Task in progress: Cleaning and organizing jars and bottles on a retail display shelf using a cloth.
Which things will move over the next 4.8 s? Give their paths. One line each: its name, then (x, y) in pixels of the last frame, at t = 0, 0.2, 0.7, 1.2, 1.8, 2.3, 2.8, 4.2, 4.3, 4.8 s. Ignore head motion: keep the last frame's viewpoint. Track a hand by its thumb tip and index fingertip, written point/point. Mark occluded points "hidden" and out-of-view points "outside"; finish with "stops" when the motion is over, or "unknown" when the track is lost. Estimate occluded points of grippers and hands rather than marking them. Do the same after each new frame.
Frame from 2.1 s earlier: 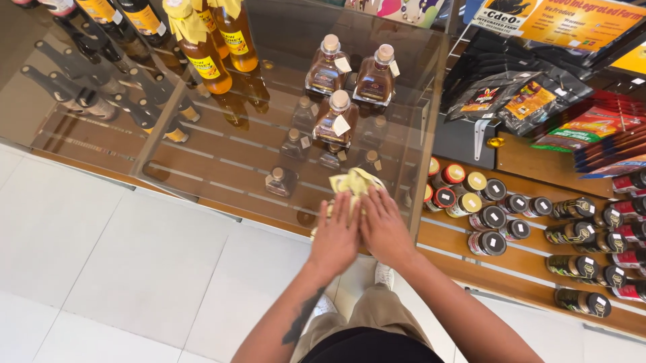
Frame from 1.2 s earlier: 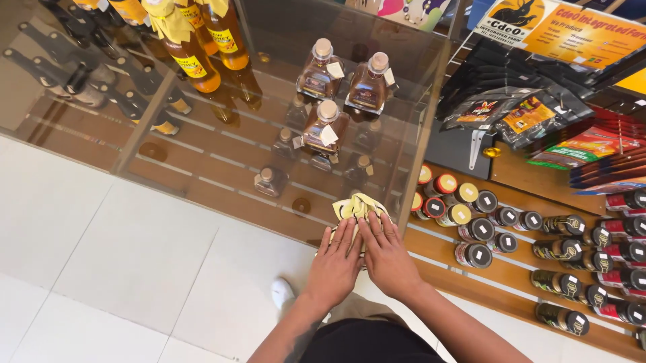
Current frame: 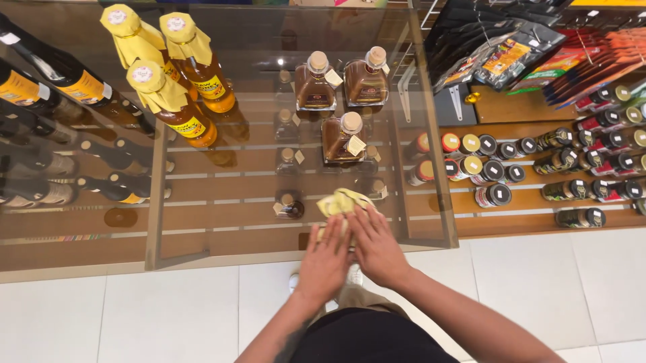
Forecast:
yellow patterned cloth: (344, 210) (294, 178) (296, 191) (364, 206) (361, 207) (407, 137) (429, 200) (418, 172) (408, 161) (406, 198)
left hand: (355, 255)/(349, 224) (308, 219)/(298, 192) (314, 232)/(302, 205) (369, 254)/(367, 222) (368, 256)/(364, 225) (408, 177)/(406, 148) (430, 250)/(429, 219) (421, 218)/(418, 188) (411, 210)/(408, 179) (409, 246)/(405, 215)
right hand: (359, 243)/(352, 214) (309, 208)/(301, 183) (313, 222)/(303, 195) (370, 241)/(372, 214) (371, 243)/(370, 214) (410, 162)/(410, 140) (431, 236)/(435, 210) (423, 206)/(424, 180) (412, 195)/(411, 167) (412, 233)/(413, 205)

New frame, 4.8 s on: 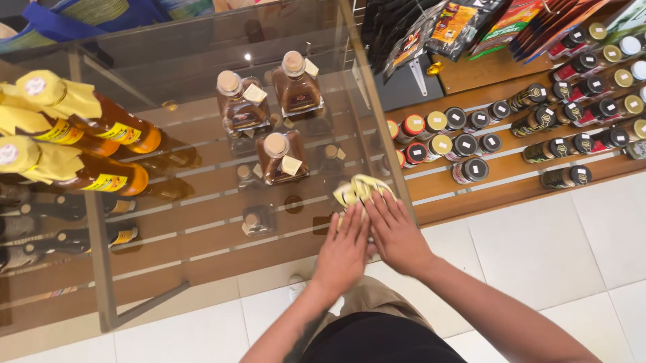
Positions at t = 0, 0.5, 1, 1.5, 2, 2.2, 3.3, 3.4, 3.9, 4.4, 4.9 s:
yellow patterned cloth: (361, 195) (323, 222) (254, 238) (221, 226) (306, 222) (283, 228) (180, 192) (182, 212) (162, 175) (195, 157) (222, 201)
left hand: (373, 245)/(364, 213) (340, 274)/(328, 240) (279, 288)/(263, 257) (243, 276)/(228, 244) (316, 277)/(309, 243) (298, 283)/(288, 250) (198, 246)/(187, 212) (200, 263)/(187, 230) (184, 227)/(167, 197) (207, 205)/(197, 176) (234, 254)/(224, 222)
right hand: (374, 230)/(369, 201) (344, 258)/(333, 229) (276, 271)/(264, 243) (241, 259)/(230, 231) (318, 259)/(314, 230) (298, 264)/(291, 235) (195, 232)/(186, 201) (195, 252)/(186, 217) (174, 208)/(164, 182) (212, 191)/(204, 163) (235, 240)/(227, 209)

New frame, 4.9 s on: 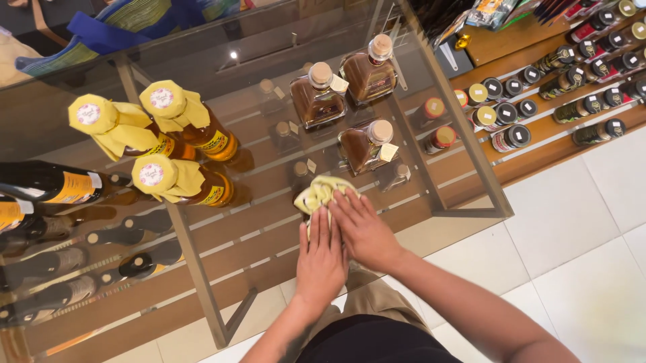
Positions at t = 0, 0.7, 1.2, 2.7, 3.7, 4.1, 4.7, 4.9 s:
yellow patterned cloth: (323, 197) (356, 216) (394, 193) (358, 230) (268, 241) (376, 240) (324, 216) (268, 227)
left hand: (345, 247)/(330, 217) (373, 270)/(362, 235) (380, 170)/(352, 123) (372, 208)/(352, 174) (304, 267)/(288, 229) (414, 277)/(408, 243) (353, 243)/(345, 216) (295, 250)/(286, 224)
right hand: (342, 233)/(330, 203) (374, 254)/(365, 225) (391, 216)/(404, 175) (349, 260)/(347, 228) (279, 282)/(265, 241) (386, 275)/(386, 240) (334, 251)/(326, 217) (282, 262)/(270, 228)

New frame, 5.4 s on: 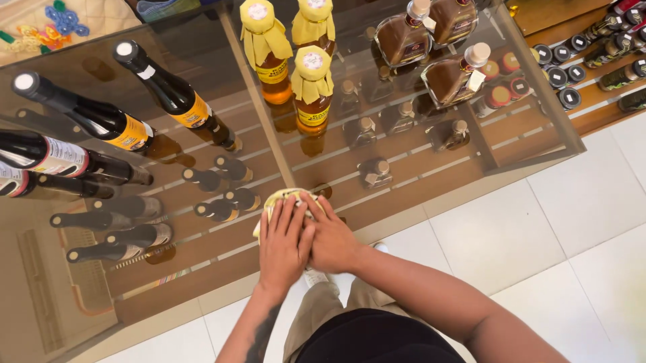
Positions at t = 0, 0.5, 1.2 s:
yellow patterned cloth: (286, 209) (342, 168) (352, 151)
left hand: (311, 229)/(301, 203) (374, 193)/(359, 167) (387, 179)/(367, 153)
right hand: (301, 247)/(286, 212) (355, 201)/(347, 169) (365, 187)/(354, 156)

